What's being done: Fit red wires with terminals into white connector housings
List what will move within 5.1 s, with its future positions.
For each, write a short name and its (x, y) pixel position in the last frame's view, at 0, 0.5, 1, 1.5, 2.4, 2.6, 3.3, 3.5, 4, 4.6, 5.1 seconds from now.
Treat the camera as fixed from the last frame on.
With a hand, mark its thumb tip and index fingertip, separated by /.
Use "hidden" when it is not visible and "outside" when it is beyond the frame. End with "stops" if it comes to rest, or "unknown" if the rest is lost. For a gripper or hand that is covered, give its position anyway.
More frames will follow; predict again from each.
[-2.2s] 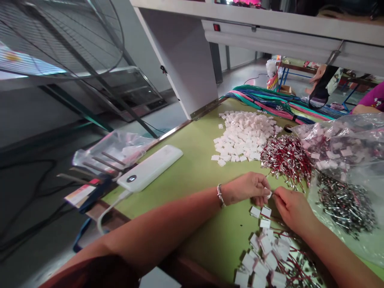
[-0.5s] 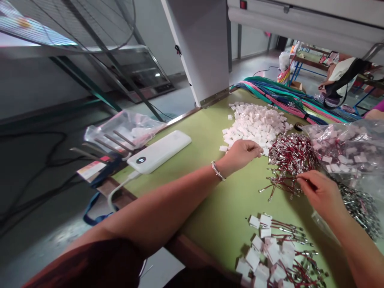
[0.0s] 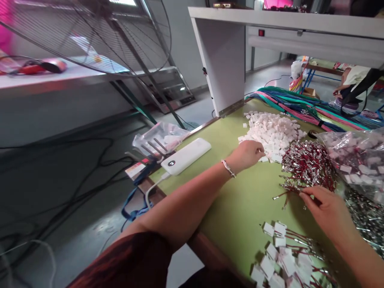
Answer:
white connector housing: hidden hidden (281, 164) (290, 186) (294, 193) (294, 192) (293, 190) (292, 191) (292, 191) (293, 192) (290, 195)
red wire with terminals: (298, 190) (302, 195) (305, 195) (308, 191) (308, 195) (309, 194) (310, 194) (309, 198) (307, 199) (298, 197) hidden
left hand: (262, 153)/(262, 156) (267, 163)/(265, 161) (280, 167)/(282, 166) (292, 186)/(292, 187) (299, 195)/(296, 193) (299, 194)/(296, 192) (299, 192)/(295, 192) (298, 191)/(294, 191) (298, 192)/(292, 193) (298, 194)/(291, 193) (297, 200)/(291, 198)
right hand: (302, 195)/(300, 198) (306, 197)/(302, 204) (312, 199)/(308, 204) (312, 194)/(308, 197) (319, 191)/(317, 194) (318, 191)/(314, 193) (316, 196)/(312, 193) (315, 205)/(309, 200) (311, 205)/(304, 206) (301, 201)/(294, 202) (295, 203)/(293, 205)

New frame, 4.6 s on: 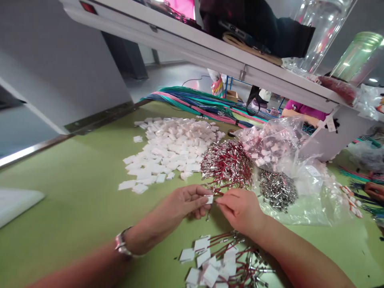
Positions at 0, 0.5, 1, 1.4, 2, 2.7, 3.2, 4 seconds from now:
white connector housing: (209, 199) (210, 203) (230, 178) (222, 182) (219, 182) (202, 198) (196, 193) hidden
red wire with terminals: (217, 201) hidden hidden hidden hidden (217, 196) (215, 192) (215, 191)
left hand: (212, 199)/(209, 200) (214, 204)/(211, 205) (200, 182)/(199, 186) (206, 189)/(209, 178) (207, 195)/(211, 186) (211, 190)/(209, 195) (205, 185)/(202, 189) (211, 199)/(222, 197)
right hand: (219, 204)/(215, 207) (217, 207)/(216, 210) (234, 185)/(232, 188) (228, 187)/(224, 193) (226, 189)/(222, 194) (227, 187)/(225, 191) (226, 191)/(226, 190) (226, 193)/(218, 189)

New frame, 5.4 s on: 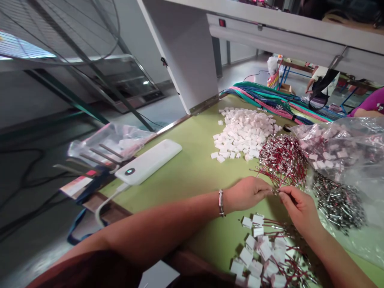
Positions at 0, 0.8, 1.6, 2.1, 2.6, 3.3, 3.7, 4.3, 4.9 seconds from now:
red wire with terminals: (271, 190) (269, 208) (260, 208) stops
red wire with terminals: hidden (286, 182) (281, 182) (276, 181) (269, 177) (270, 188) (273, 198) (274, 192) (282, 189)
small metal terminal: hidden hidden hidden hidden (315, 188) (276, 189) (275, 198) hidden hidden
left hand: (271, 192)/(266, 202) (273, 207)/(265, 206) (268, 187)/(273, 189) (269, 175)/(270, 184) (267, 178)/(270, 186) (272, 191)/(270, 198) (262, 197)/(267, 202) (271, 193)/(273, 196) (247, 162)/(247, 163)
right hand: (281, 193)/(276, 195) (293, 181)/(288, 181) (290, 185)/(292, 198) (284, 188)/(279, 195) (316, 191)/(317, 196) (278, 192)/(276, 196) (275, 200)/(277, 210) (281, 197)/(273, 191) (285, 191)/(281, 192)

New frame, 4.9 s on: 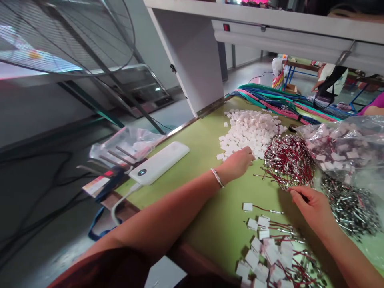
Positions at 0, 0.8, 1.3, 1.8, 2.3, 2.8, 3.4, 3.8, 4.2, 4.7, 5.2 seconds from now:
white connector housing: hidden (273, 188) (274, 201) (272, 211) (271, 223) stops
red wire with terminals: (288, 190) (282, 191) (280, 201) (279, 218) (284, 223) stops
red wire with terminals: hidden hidden hidden hidden (289, 182) (277, 185) (271, 174) (271, 176) (272, 174) (270, 171) (274, 180)
left hand: (252, 163)/(253, 164) (278, 184)/(275, 186) (278, 200)/(277, 202) (274, 216)/(276, 225) (273, 191)/(275, 196) (277, 177)/(277, 186) (269, 167)/(269, 173) (270, 169)/(270, 174) (270, 167)/(272, 173) (269, 165)/(270, 171) (271, 168)/(269, 175)
right hand: (292, 192)/(288, 194) (286, 196)/(284, 202) (280, 202)/(283, 213) (284, 196)/(282, 204) (295, 184)/(291, 181) (285, 191)/(281, 192) (299, 181)/(297, 181) (298, 179)/(296, 176) (294, 181)/(292, 180) (303, 179)/(300, 176) (285, 191)/(279, 189)

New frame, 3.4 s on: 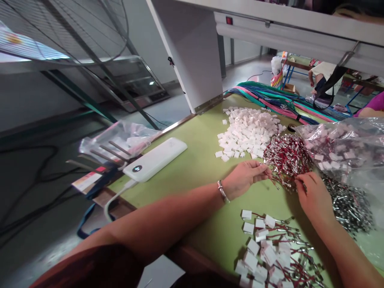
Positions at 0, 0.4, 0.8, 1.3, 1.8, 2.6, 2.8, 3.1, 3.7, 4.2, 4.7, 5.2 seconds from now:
red wire with terminals: (270, 173) (270, 174) (271, 173) (270, 170) (274, 178) (272, 178) (271, 178) (274, 179) (274, 186) (274, 187) (275, 195) (276, 188)
small metal terminal: hidden hidden hidden hidden hidden hidden hidden (323, 178) (280, 187) (280, 188) (279, 198) hidden
left hand: (269, 166)/(268, 171) (270, 167)/(269, 173) (270, 166)/(271, 172) (269, 164)/(269, 169) (271, 167)/(269, 173) (274, 180)/(273, 186) (275, 180)/(270, 186) (277, 183)/(272, 188) (278, 190)/(274, 196) (277, 191)/(274, 196) (277, 196)/(274, 202) (275, 190)/(274, 195)
right hand: (297, 180)/(295, 180) (296, 178)/(295, 175) (293, 179)/(290, 179) (302, 178)/(299, 175) (284, 190)/(278, 188) (324, 186)/(324, 187) (327, 188)/(327, 191) (320, 183)/(319, 184) (284, 192)/(279, 191) (284, 193)/(280, 194) (277, 199)/(279, 209) (318, 192)/(319, 195)

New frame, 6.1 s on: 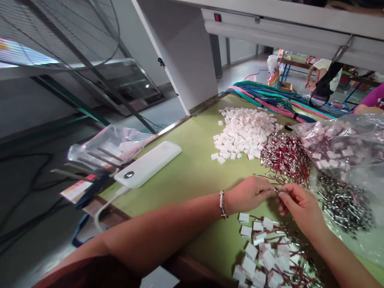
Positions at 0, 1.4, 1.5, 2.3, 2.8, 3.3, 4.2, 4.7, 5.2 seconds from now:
red wire with terminals: (274, 190) (277, 194) (275, 195) (288, 191) (279, 194) (281, 198) (290, 191) stops
white connector housing: hidden hidden hidden hidden (254, 154) outside hidden hidden hidden
white connector housing: hidden hidden hidden hidden hidden hidden (229, 166) (240, 174) (278, 184)
left hand: (276, 192)/(273, 202) (253, 194)/(252, 190) (252, 191)/(249, 192) (233, 142)/(232, 150) (250, 157)/(253, 156) outside (229, 162)/(228, 164) (242, 178)/(242, 176) (281, 186)/(283, 183)
right hand: (279, 193)/(278, 197) (281, 196)/(281, 199) (281, 197)/(280, 199) (288, 195)/(288, 192) (286, 197)/(280, 196) (288, 201)/(281, 197) (291, 193)/(288, 196) stops

